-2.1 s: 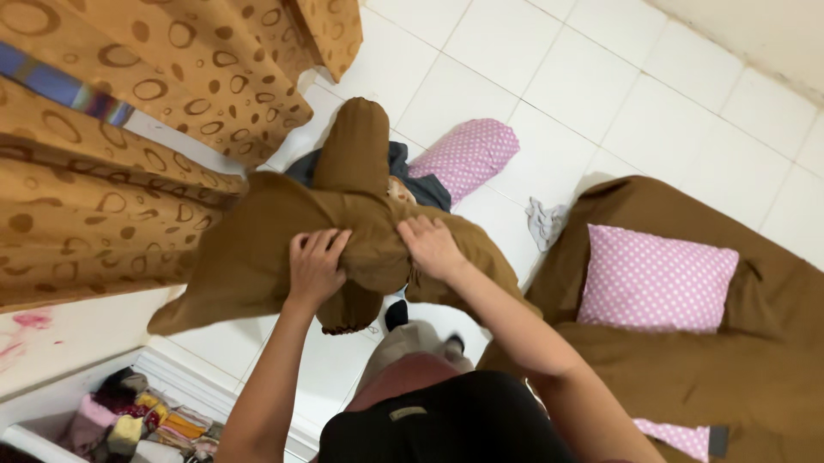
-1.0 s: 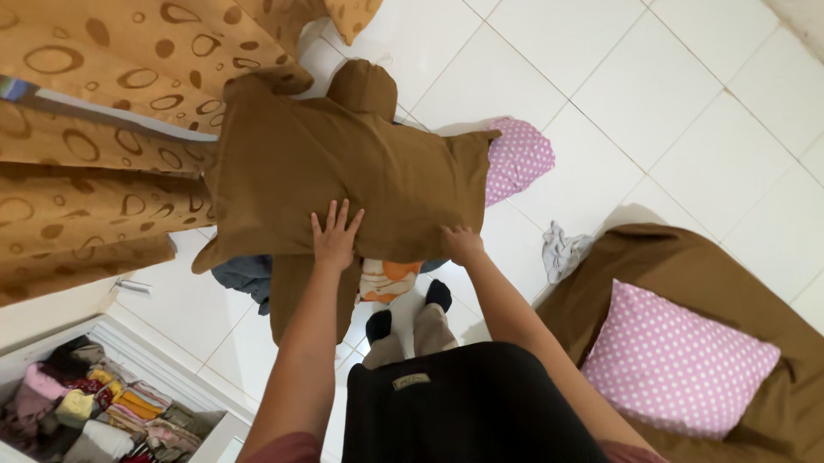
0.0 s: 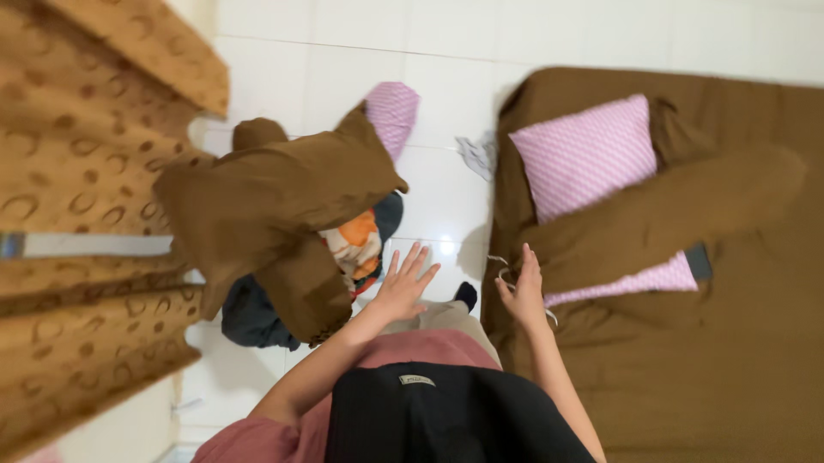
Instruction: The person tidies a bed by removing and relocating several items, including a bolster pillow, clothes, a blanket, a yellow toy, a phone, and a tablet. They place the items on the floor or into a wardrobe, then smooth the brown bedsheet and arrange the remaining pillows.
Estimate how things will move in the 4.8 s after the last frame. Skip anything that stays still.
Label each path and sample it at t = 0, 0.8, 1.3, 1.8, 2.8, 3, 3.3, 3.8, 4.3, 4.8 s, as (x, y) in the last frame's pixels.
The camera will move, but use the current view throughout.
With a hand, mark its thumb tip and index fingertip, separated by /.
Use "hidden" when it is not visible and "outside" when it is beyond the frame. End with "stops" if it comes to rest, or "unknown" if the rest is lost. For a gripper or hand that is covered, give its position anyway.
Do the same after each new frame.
long brown bolster: (663, 216) (663, 216) (663, 216) (638, 214) (500, 276) (449, 292) (350, 317) (301, 316) (313, 298) (322, 252)
left hand: (423, 309)/(436, 263) (500, 315)/(519, 270) (549, 304)/(549, 245) (533, 275)/(540, 256) (439, 325)/(441, 309) (415, 351)/(411, 333) (362, 382)/(346, 364) (330, 386)/(307, 357) (340, 373)/(303, 352) (343, 340)/(305, 323)
right hand: (497, 279)/(528, 244) (587, 298)/(623, 266) (626, 241)/(616, 204) (606, 244)/(603, 234) (524, 254)/(519, 240) (485, 259)/(474, 247) (397, 272)/(383, 268) (358, 291)/(322, 280) (363, 304)/(325, 289) (371, 305)/(331, 288)

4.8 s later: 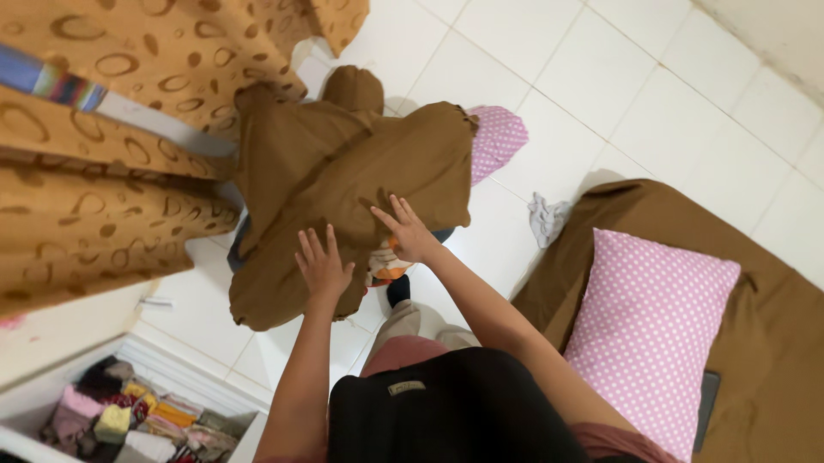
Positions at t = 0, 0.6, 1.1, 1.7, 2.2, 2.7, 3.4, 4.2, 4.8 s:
pink polka-dot rectangular pillow: (646, 341) (646, 341) (646, 341) (646, 341) (646, 341) (687, 328) outside (635, 222) (319, 176)
left hand: (352, 265)/(327, 226) (467, 241)/(478, 187) (555, 311)/(602, 277) (566, 343)/(609, 330) (557, 332)/(583, 315) (553, 312)/(572, 294) (560, 308)/(592, 272) (482, 218)/(462, 162) (386, 224)/(354, 173)
right hand: (400, 247)/(375, 208) (523, 285)/(551, 245) (622, 380)/(685, 379) (618, 411)/(668, 431) (610, 363)/(611, 382) (609, 350)/(609, 365) (665, 337)/(669, 358) (620, 206)/(644, 222) (412, 146)/(418, 140)

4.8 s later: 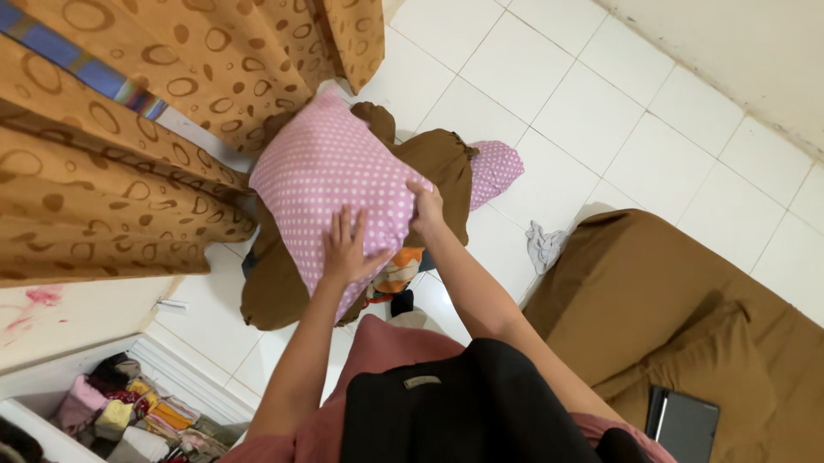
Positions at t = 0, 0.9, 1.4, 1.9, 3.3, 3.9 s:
pink polka-dot rectangular pillow: (335, 199) (361, 194) (394, 186) (394, 186) hidden hidden
black tablet with white stylus: (681, 427) (681, 427) (681, 427) (681, 427) (634, 369) (654, 394)
left hand: (389, 251)/(361, 204) (414, 234)/(398, 172) (511, 255)/(528, 195) (559, 287)/(602, 243) (574, 338)/(608, 322) (615, 355)/(602, 338)
right hand: (414, 182)/(419, 178) (508, 223)/(513, 214) (592, 284)/(604, 279) (615, 332)/(620, 333) (600, 387)/(584, 385) (594, 396)/(592, 390)

